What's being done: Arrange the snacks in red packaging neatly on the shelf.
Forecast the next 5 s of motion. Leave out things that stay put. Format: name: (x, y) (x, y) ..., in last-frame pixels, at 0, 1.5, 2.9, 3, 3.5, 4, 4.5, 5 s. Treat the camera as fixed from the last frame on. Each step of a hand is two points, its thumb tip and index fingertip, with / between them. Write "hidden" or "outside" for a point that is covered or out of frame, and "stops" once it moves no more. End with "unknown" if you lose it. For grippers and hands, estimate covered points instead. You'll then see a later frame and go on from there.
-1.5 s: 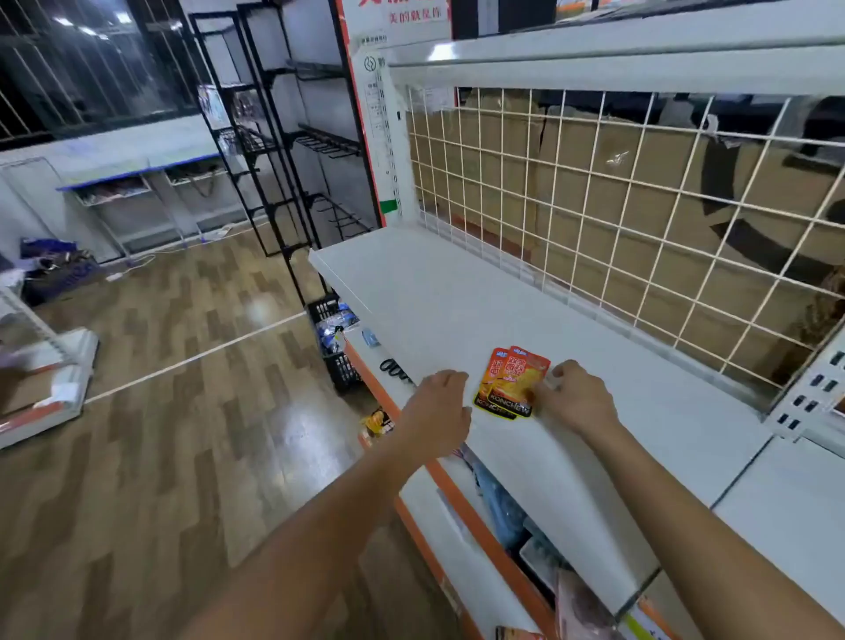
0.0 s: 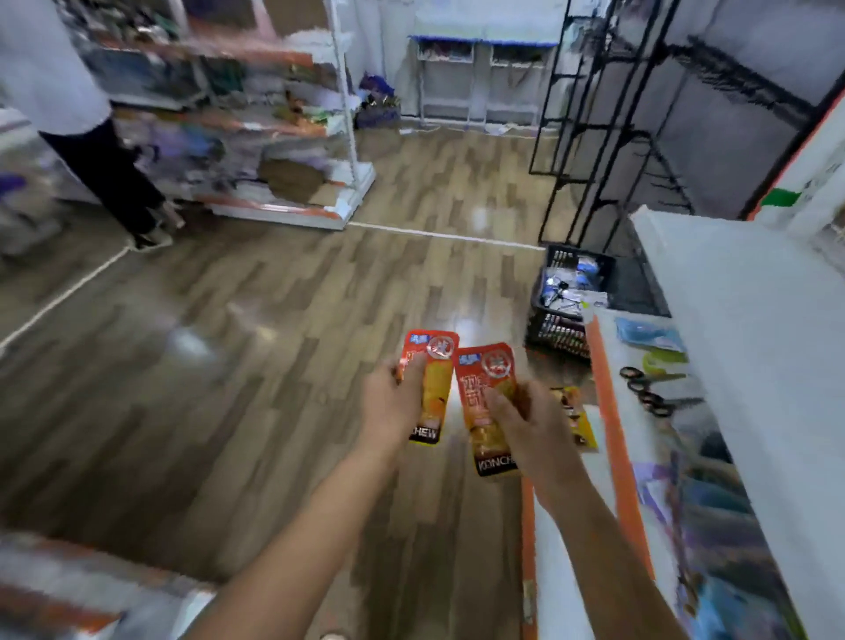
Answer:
red Konchew snack packet: (426, 384) outside outside outside outside stops
red Konchew snack packet: (488, 408) outside outside outside outside outside stops
left hand: (422, 349)/(425, 378) outside outside outside outside outside outside outside
right hand: (479, 380)/(493, 397) outside outside outside outside outside outside outside

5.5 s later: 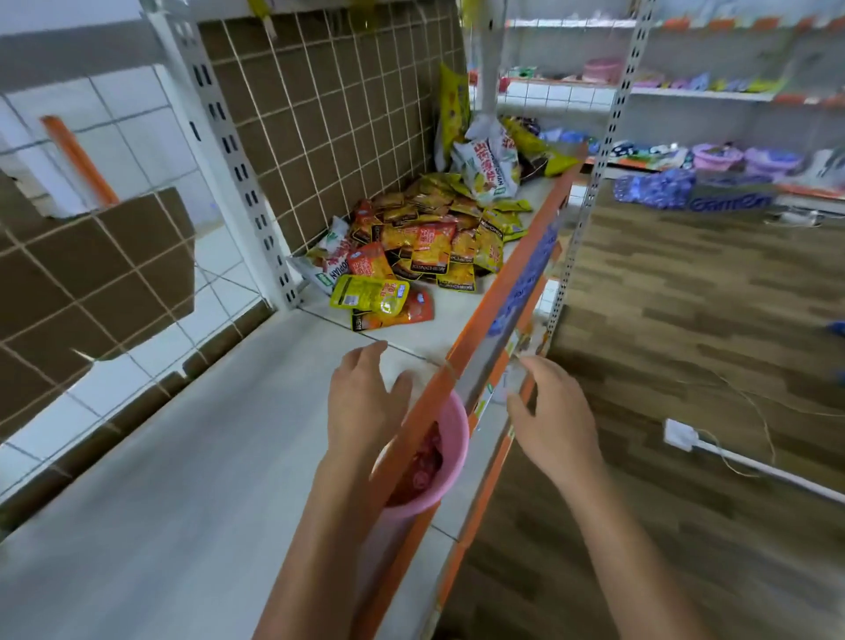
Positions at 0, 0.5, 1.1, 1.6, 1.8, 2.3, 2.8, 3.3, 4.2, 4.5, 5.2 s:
red Konchew snack packet: (399, 310) (411, 302) (397, 304) (288, 391) (169, 554) outside hidden hidden hidden hidden hidden
red Konchew snack packet: (432, 247) (432, 247) (446, 249) (365, 332) (288, 444) outside outside hidden hidden hidden hidden
left hand: (406, 373)/(383, 343) (405, 320)/(398, 285) (410, 310)/(376, 308) (292, 392)/(283, 383) (179, 555)/(164, 544) unknown
right hand: (506, 386)/(518, 350) (451, 243)/(462, 231) (437, 254)/(448, 235) (351, 338)/(354, 335) (270, 452)/(269, 444) outside outside unknown

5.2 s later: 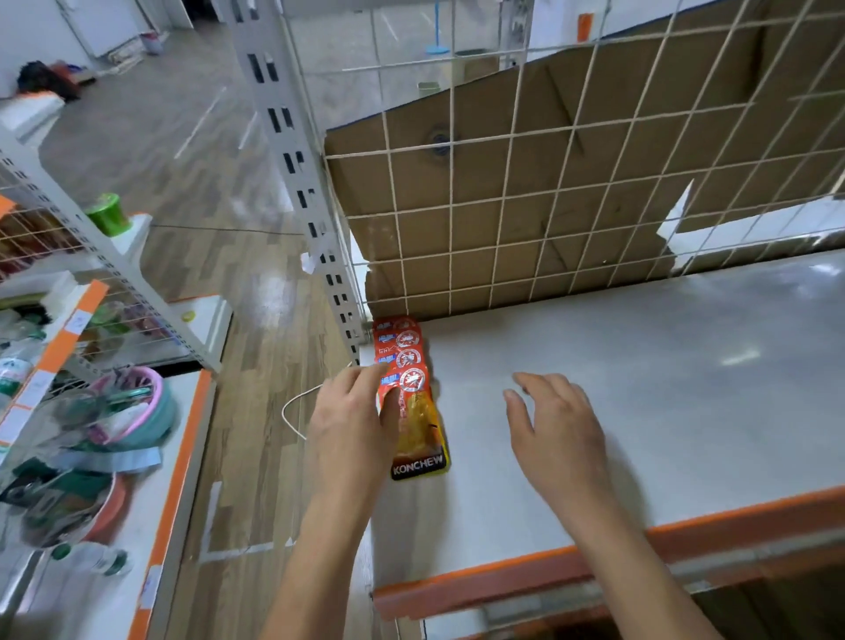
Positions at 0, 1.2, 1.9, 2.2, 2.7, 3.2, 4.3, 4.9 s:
red Konchew snack packet: hidden outside outside outside outside outside (532, 522) (418, 458)
red Konchew snack packet: hidden hidden outside outside outside outside (639, 457) (505, 434)
left hand: (390, 394)/(385, 372) outside outside outside outside outside (514, 514)/(509, 503) (403, 451)/(407, 448)
right hand: (510, 388)/(514, 376) outside outside outside outside outside (586, 428)/(581, 426) (485, 409)/(491, 383)

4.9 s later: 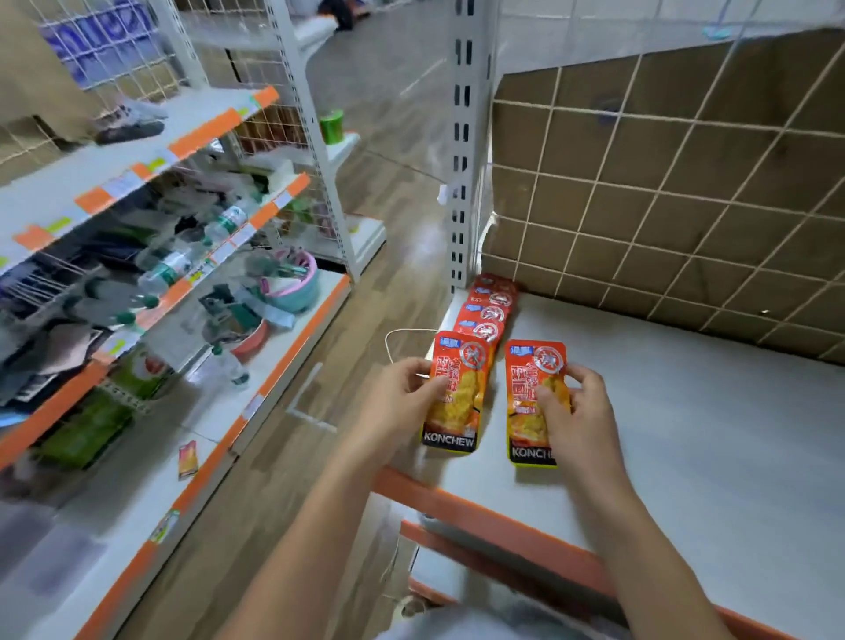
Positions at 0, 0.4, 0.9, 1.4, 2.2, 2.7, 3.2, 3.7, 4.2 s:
red Konchew snack packet: (456, 391) (458, 386) (462, 351) (468, 360) stops
red Konchew snack packet: (535, 402) (507, 411) (456, 413) (447, 413) (452, 424) stops
left hand: (446, 379)/(450, 377) (453, 368)/(450, 368) (445, 359)/(440, 363) (426, 352)/(434, 347) outside outside outside outside outside
right hand: (535, 383)/(552, 364) (513, 394)/(540, 365) (461, 398)/(494, 371) (457, 395)/(492, 378) outside unknown

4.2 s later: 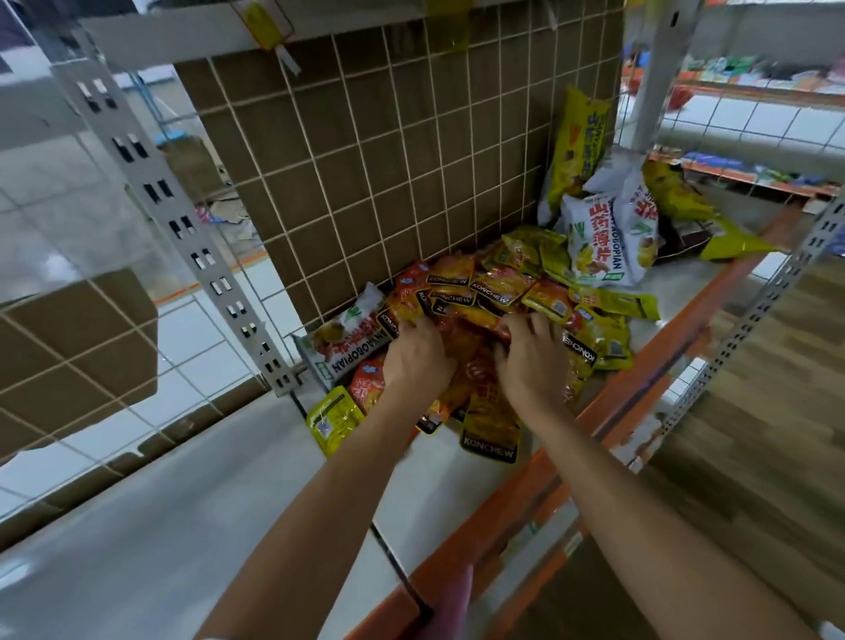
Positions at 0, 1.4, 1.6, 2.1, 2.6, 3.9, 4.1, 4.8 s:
red Konchew snack packet: (450, 350) outside outside hidden hidden hidden hidden outside
red Konchew snack packet: (499, 337) outside outside outside outside outside outside outside
left hand: (450, 357)/(422, 326) outside outside unknown
right hand: (500, 346)/(502, 333) outside/(152, 616) outside outside outside outside outside outside

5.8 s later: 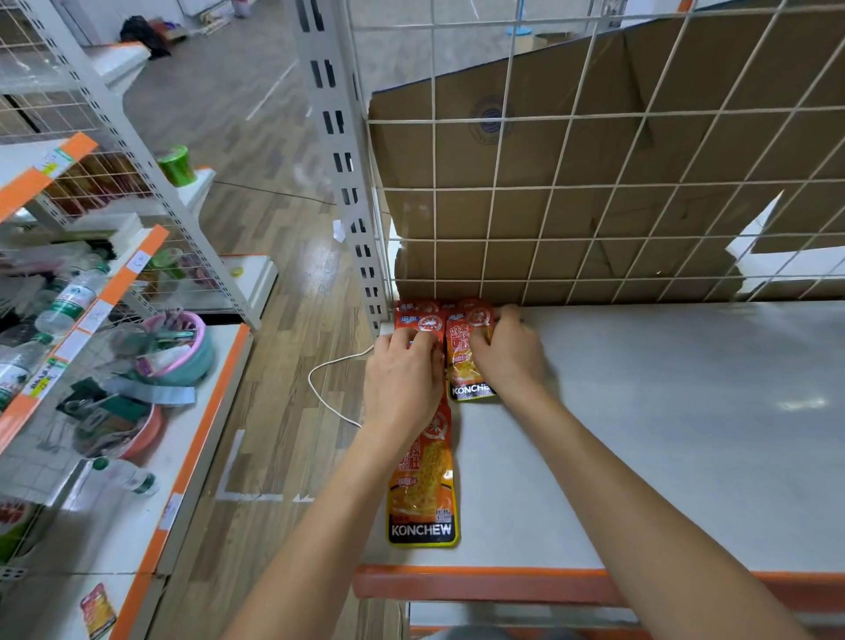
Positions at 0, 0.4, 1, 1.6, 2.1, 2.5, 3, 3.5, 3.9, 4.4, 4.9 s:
red Konchew snack packet: (471, 355) (473, 354) (484, 320) hidden hidden hidden hidden hidden hidden hidden hidden
left hand: (431, 352)/(427, 343) (433, 352)/(427, 344) (515, 357)/(505, 344) outside outside outside outside outside outside outside outside
right hand: (478, 324)/(497, 318) (472, 321)/(498, 314) (634, 376)/(639, 357) outside outside outside outside outside outside outside outside

